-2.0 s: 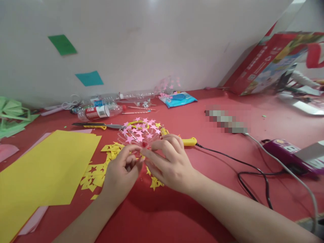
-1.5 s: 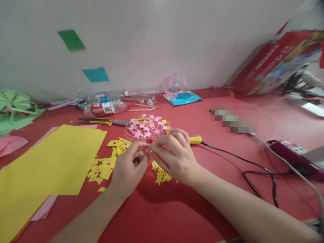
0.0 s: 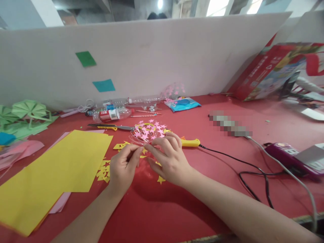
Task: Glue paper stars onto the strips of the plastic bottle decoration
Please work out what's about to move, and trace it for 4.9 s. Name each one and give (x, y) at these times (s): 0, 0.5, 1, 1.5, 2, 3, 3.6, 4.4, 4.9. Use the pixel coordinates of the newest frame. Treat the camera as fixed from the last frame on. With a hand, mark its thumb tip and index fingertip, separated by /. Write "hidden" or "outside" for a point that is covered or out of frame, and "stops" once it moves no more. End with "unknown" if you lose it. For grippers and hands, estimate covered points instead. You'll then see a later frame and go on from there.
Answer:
yellow paper star: (144, 151) (144, 153) (144, 152) (143, 151) (143, 151) (146, 151) (149, 154) (148, 155) (148, 157)
left hand: (141, 149)/(141, 155) (141, 148)/(142, 155) (136, 150)/(139, 154) (80, 130)/(91, 142) (100, 130)/(102, 138) (147, 155)/(146, 155) (147, 158)/(149, 155) (146, 159)/(149, 155) (149, 158)/(152, 156)
right hand: (150, 155)/(146, 148) (145, 155)/(145, 150) (147, 152)/(146, 151) (146, 154)/(146, 151) (148, 156)/(150, 147) (150, 155)/(148, 149) (150, 155)/(150, 153) (150, 158)/(151, 154) (153, 153)/(153, 157)

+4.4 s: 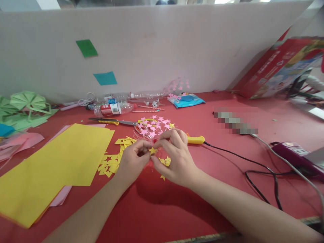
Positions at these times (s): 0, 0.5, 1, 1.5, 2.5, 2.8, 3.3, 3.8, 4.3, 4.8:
yellow paper star: (152, 151) (153, 152) (155, 144) (154, 141) (149, 145) (145, 141) (140, 146) stops
left hand: (149, 154)/(153, 150) (153, 153)/(156, 152) (154, 150)/(155, 149) (152, 147)/(154, 148) (149, 150)/(151, 145) (140, 152)/(144, 143) (136, 151)/(141, 142) (135, 146)/(138, 143) (129, 141)/(132, 143) (119, 133)/(123, 145)
right hand: (155, 153)/(155, 150) (158, 148)/(157, 152) (158, 145)/(156, 142) (159, 144)/(156, 140) (181, 131)/(182, 136) (180, 131)/(177, 134) (179, 138)/(179, 144) (156, 169)/(152, 164) (171, 153)/(178, 164) (167, 163)/(170, 166)

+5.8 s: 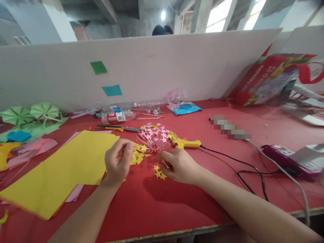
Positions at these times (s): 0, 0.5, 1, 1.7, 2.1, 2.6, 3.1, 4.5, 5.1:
yellow hot glue gun: (181, 142) (181, 142) (181, 142) (180, 143) (182, 122) (166, 158) (166, 158) (166, 158) (182, 133)
yellow paper star: (161, 164) (158, 159) (160, 161) (138, 148) (133, 138) (137, 139) stops
left hand: (132, 144)/(135, 153) (156, 160)/(161, 168) (157, 163)/(160, 170) (136, 147)/(139, 154) (131, 140)/(133, 144) (135, 142)/(137, 146) (137, 143)/(138, 148) (137, 145)/(139, 148) (135, 141)/(138, 147)
right hand: (163, 163)/(160, 163) (165, 167)/(159, 163) (163, 162)/(164, 164) (189, 142)/(183, 137) (186, 133)/(183, 128) (159, 166)/(164, 162) (162, 162)/(170, 165) (161, 161)/(172, 165) (188, 140)/(185, 138)

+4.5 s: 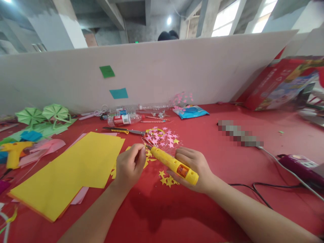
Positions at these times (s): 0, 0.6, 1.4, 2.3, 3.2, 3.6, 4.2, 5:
yellow hot glue gun: (173, 165) (188, 138) (189, 145) stops
yellow paper star: (145, 146) (144, 145) (159, 161) (155, 147) (158, 152) (158, 154) stops
left hand: (143, 149)/(145, 153) (141, 146)/(144, 152) (158, 159)/(155, 170) (152, 149)/(154, 145) (153, 156)/(156, 153) (152, 156)/(159, 152) (151, 158)/(160, 154) (150, 159)/(159, 155)
right hand: (168, 168)/(179, 173) (195, 146)/(192, 144) (165, 157)/(160, 156) (164, 143)/(160, 146) (164, 147)/(160, 148) (165, 151)/(161, 153) (167, 150)/(163, 153) (164, 148)/(161, 147)

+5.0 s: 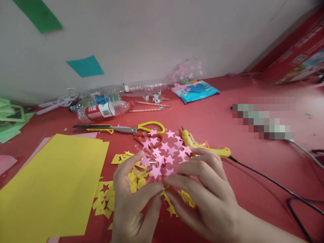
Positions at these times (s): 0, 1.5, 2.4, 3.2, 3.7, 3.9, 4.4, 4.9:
yellow paper star: (164, 191) (159, 184) (161, 183) (165, 180) (163, 181) (163, 175) stops
left hand: (149, 190)/(163, 187) (152, 181)/(155, 189) (151, 188)/(162, 184) (146, 184)/(156, 180) (145, 190)/(159, 181) (144, 189)/(157, 180) (132, 186)/(142, 189) (113, 186)/(119, 190)
right hand: (173, 183)/(169, 183) (178, 188)/(168, 189) (170, 191)/(165, 189) (178, 183)/(172, 177) (175, 204)/(169, 199) (177, 202)/(171, 199) (232, 158)/(225, 176) (185, 206)/(189, 206)

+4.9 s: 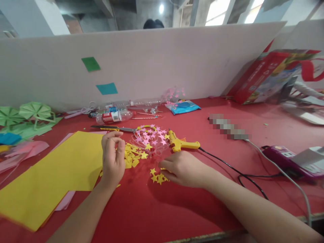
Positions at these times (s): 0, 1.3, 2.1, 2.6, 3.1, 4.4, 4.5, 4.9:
plastic bottle decoration with pink stars: (151, 139) (151, 139) (150, 139) (149, 136) (148, 134) (150, 132) stops
yellow hot glue gun: (179, 143) (179, 143) (179, 143) (179, 143) (179, 143) (182, 131) (172, 146) (164, 161)
yellow paper star: (144, 155) (144, 155) (144, 155) (146, 155) (140, 145) hidden hidden hidden
yellow paper star: (148, 146) (148, 146) (148, 146) (149, 146) (144, 138) hidden hidden hidden
yellow paper star: hidden (154, 171) (126, 140) (134, 132) (131, 129) (136, 141) stops
left hand: (121, 142)/(124, 146) (152, 171)/(151, 178) (125, 142)/(126, 145) (136, 133)/(133, 133) (131, 131)/(128, 131) (134, 144)/(135, 145) stops
right hand: (162, 171)/(166, 173) (158, 173)/(159, 178) (166, 140)/(165, 130) (164, 142)/(161, 134) (166, 141)/(163, 129) (179, 136)/(181, 134) (173, 149)/(171, 146) (160, 168)/(166, 165)

